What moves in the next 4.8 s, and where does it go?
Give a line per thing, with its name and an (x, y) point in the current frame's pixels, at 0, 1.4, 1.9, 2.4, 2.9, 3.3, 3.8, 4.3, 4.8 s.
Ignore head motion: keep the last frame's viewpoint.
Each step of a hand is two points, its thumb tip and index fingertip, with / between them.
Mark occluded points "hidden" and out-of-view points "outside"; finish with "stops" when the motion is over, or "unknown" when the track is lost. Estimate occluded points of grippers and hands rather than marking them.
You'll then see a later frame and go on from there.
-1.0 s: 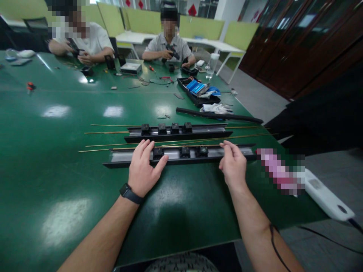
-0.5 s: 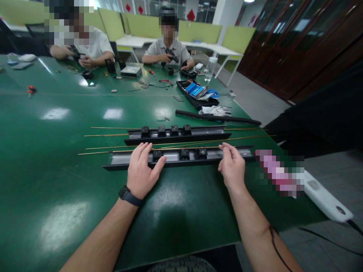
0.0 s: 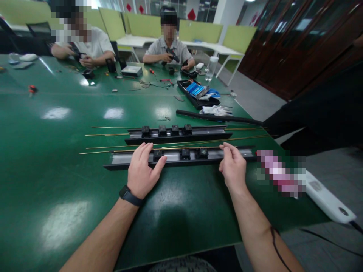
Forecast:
left hand: (164, 157)/(154, 144) (162, 156)/(153, 143) (163, 157)/(155, 143) (160, 156)/(153, 143) (151, 152)/(152, 144) (148, 151)/(150, 146) stops

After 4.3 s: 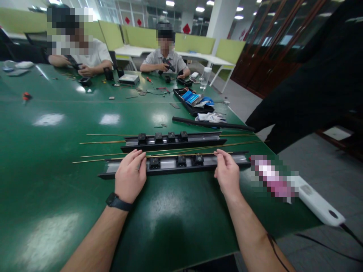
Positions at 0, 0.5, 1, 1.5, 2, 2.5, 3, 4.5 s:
left hand: (145, 159)/(147, 154) (144, 159)/(147, 155) (144, 158)/(146, 156) (144, 159)/(147, 155) (144, 159)/(147, 155) (142, 159)/(148, 153) (144, 160)/(148, 151) (155, 162)/(149, 150)

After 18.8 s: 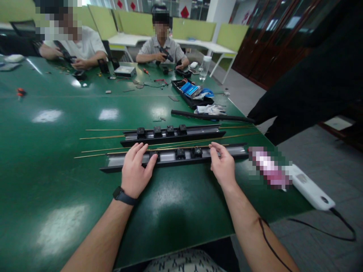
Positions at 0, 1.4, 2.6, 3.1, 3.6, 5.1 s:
left hand: (155, 156)/(149, 144) (155, 156)/(150, 146) (155, 156)/(150, 146) (152, 154)/(147, 145) (151, 154)/(145, 145) (146, 151)/(142, 146)
right hand: (212, 147)/(211, 143) (216, 147)/(218, 142) (194, 151)/(192, 140) stops

